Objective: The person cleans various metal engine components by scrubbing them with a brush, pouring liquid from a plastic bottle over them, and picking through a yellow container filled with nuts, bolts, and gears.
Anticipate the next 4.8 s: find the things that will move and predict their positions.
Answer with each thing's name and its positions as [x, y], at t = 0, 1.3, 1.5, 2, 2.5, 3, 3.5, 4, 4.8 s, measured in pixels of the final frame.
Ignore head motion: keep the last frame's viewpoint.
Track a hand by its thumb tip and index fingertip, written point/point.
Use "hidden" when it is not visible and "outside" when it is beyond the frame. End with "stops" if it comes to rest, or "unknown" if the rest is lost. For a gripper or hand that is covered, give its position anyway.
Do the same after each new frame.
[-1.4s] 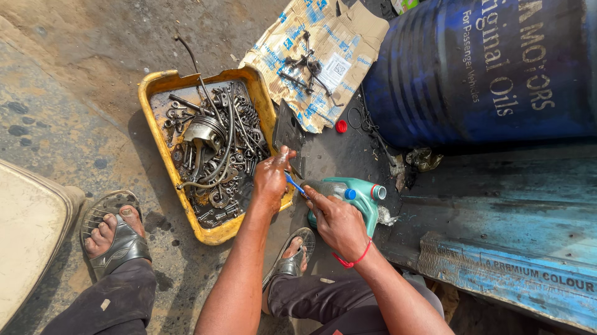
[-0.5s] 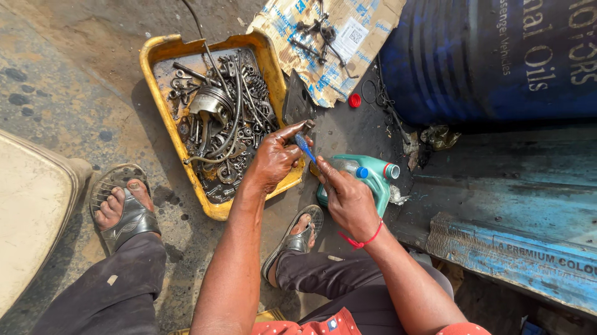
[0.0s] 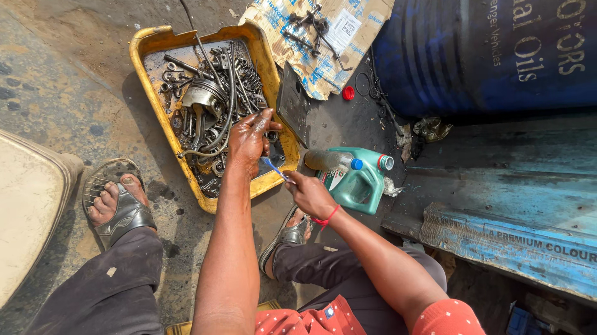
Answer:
blue and white toothbrush: [283, 175] [233, 171] stops
clear plastic bottle with blue cap: [331, 161] [315, 163] [336, 165] [384, 126] [369, 122] [376, 134] [378, 136] [397, 138] [411, 133]
short metal shaft with gear: [269, 136] [252, 154] [264, 149] [295, 149] [295, 128] [294, 127] [287, 124] [296, 134] [304, 127]
left hand: [269, 113]/[273, 117] [245, 134]/[249, 129] [252, 130]/[266, 130] [290, 132]/[289, 118] [278, 123]/[286, 114] [281, 119]/[287, 112] [279, 110]/[274, 93] [302, 121]/[309, 107] [309, 132]/[316, 125]
right hand: [287, 183]/[285, 172] [330, 177]/[332, 166] [338, 155]/[337, 158] [396, 117]/[378, 109] [346, 129]/[362, 110] [343, 136]/[364, 105] [346, 142]/[375, 106] [358, 142]/[391, 107] [372, 136]/[400, 106]

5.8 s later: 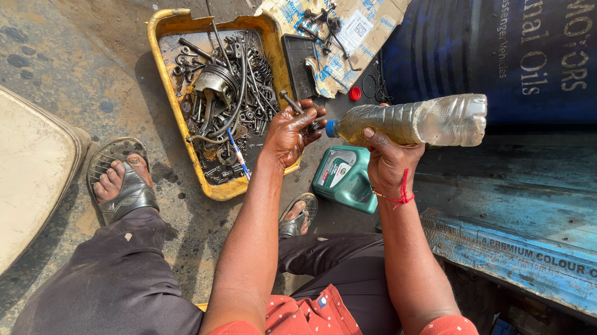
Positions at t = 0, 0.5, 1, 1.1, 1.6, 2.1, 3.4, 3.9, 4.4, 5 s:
clear plastic bottle with blue cap: [409, 123] [396, 130] [412, 133] [417, 132] [425, 125] [416, 122] [389, 127] [332, 137] [328, 145] [330, 145]
short metal shaft with gear: [297, 108] [297, 125] [296, 123] [301, 125] [312, 113] [293, 100] [332, 22] stops
curved black chain guide strip: [243, 91] [243, 91] [243, 91] [243, 91] [243, 91] [243, 91] [243, 91] [243, 91] [241, 73] [263, 53]
left hand: [310, 112]/[309, 106] [279, 100]/[292, 114] [275, 111]/[293, 113] [279, 110]/[299, 115] [310, 98]/[321, 103] [292, 117]/[296, 108] [317, 91]/[309, 82] [263, 110]/[254, 103] [235, 123]/[223, 105] [247, 105]/[243, 98]
right hand: [370, 133]/[390, 111] [357, 144]/[376, 118] [372, 138]/[395, 115] [374, 134]/[397, 113] [386, 126]/[407, 109] [417, 118]/[410, 109] [409, 116]/[393, 114] [347, 135]/[329, 138] [348, 140]/[336, 147] [359, 132]/[366, 145]

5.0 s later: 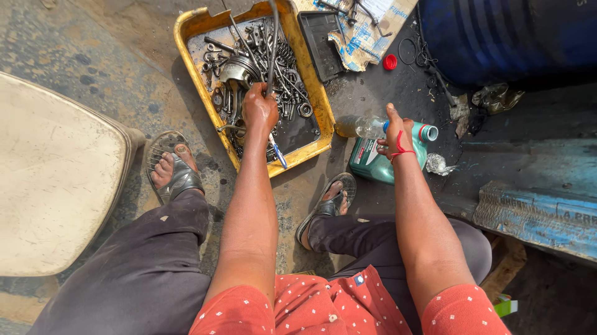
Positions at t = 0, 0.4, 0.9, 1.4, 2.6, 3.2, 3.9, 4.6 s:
blue and white toothbrush: [277, 150] [277, 150] [277, 150] [277, 150] [277, 150] [317, 150] [310, 136] [316, 138]
curved black chain guide strip: [275, 42] [276, 33] [327, 153] [320, 186] [278, 83] [274, 77] [259, 73] [257, 66]
left hand: [270, 95]/[267, 89] [302, 90]/[296, 80] [329, 172]/[330, 156] [306, 161]/[311, 156] [307, 140]/[302, 135] [301, 137]/[300, 137] [283, 95]/[306, 104] [270, 83]/[288, 95]
right hand: [389, 108]/[401, 121] [345, 130]/[353, 107] [322, 190]/[323, 167] [345, 226]/[344, 190] [305, 143]/[309, 130] [317, 152]/[320, 149] [321, 155]/[312, 136] [328, 157]/[321, 138]

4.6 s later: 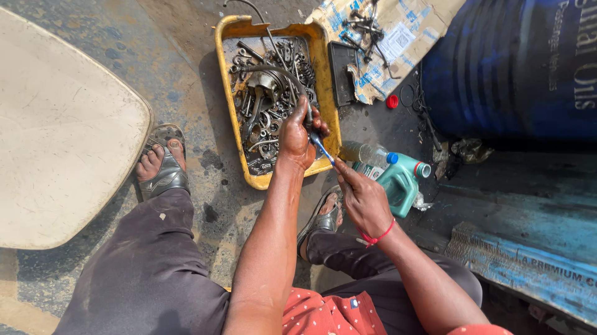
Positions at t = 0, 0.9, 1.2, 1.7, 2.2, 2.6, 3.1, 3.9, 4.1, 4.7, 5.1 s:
blue and white toothbrush: [330, 159] [345, 170] [350, 166] [354, 167] [341, 176] [339, 183] [345, 168] [317, 171] [306, 167] [326, 166] [331, 167]
curved black chain guide strip: [293, 80] [302, 75] [302, 81] [305, 87] [301, 93] [300, 90] [303, 85] [296, 93] [292, 92] [278, 97] [293, 91]
left hand: [294, 97]/[309, 112] [318, 109]/[333, 125] [325, 114]/[338, 125] [333, 116]/[345, 117] [310, 108]/[331, 115] [309, 105]/[327, 119] [307, 105]/[323, 122] [308, 120]/[315, 116] [298, 119]/[314, 120] [291, 110]/[308, 110] [318, 114]/[318, 100]
right hand: [341, 181]/[337, 161] [343, 181]/[334, 166] [343, 180]/[335, 162] [347, 181]/[346, 161] [336, 189]/[336, 170] [338, 190]/[335, 171] [348, 180]/[337, 167] [321, 175]/[321, 166] [315, 168]/[316, 161] [352, 178]/[346, 170] [345, 181]/[343, 162]

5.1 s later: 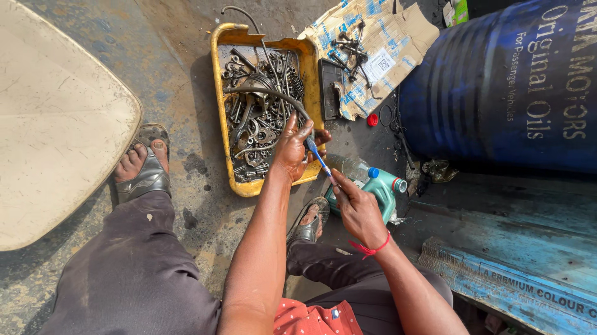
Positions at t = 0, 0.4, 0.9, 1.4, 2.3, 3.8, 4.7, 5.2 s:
blue and white toothbrush: [327, 172] [345, 175] [360, 178] [351, 158] [358, 163] [352, 156] [362, 149] [365, 142]
curved black chain guide strip: [287, 99] [299, 82] [296, 92] [321, 74] [336, 76] [364, 93] [369, 106] [361, 105]
left hand: [311, 122]/[310, 109] [320, 128]/[328, 112] [326, 140]/[328, 134] [332, 146]/[331, 127] [335, 152]/[336, 132] [342, 152]/[348, 143] [333, 140]/[335, 130] [328, 132]/[329, 131]
right hand: [335, 187]/[334, 169] [351, 187]/[350, 176] [368, 192]/[367, 178] [358, 182]/[355, 162] [364, 178]/[364, 159] [357, 169]/[359, 156] [361, 170]/[365, 155] [368, 161]/[372, 145]

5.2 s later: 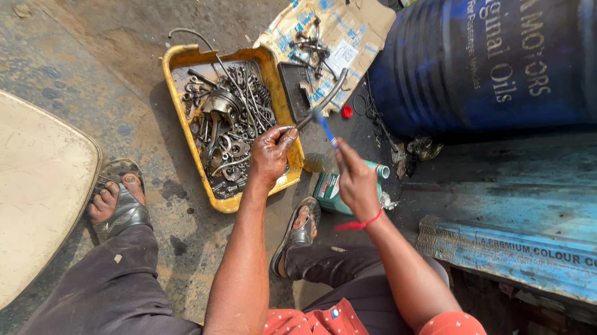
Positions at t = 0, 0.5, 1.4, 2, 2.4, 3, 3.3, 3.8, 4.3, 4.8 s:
blue and white toothbrush: [332, 140] [342, 130] [359, 133] [313, 153] [322, 154] [352, 126] [348, 132] [333, 140] [280, 204] [274, 171]
curved black chain guide strip: [322, 104] [312, 116] [315, 120] [300, 101] [294, 98] [318, 131] [319, 129] [314, 110] [238, 102] [235, 120]
left hand: [295, 136]/[297, 136] [286, 136]/[290, 141] [283, 139]/[287, 143] [284, 143]/[289, 134] [292, 148]/[290, 132] [295, 163]/[295, 152] [291, 160]/[291, 150] [296, 151]/[293, 142] [261, 133]/[261, 124] [241, 133]/[247, 127]
right hand: [337, 158]/[339, 142] [341, 150]/[343, 136] [356, 147]/[352, 136] [318, 162]/[318, 149] [324, 168]/[326, 154] [355, 146]/[355, 131] [353, 151]/[351, 136] [339, 153]/[339, 138] [287, 212]/[287, 202] [275, 172]/[274, 171]

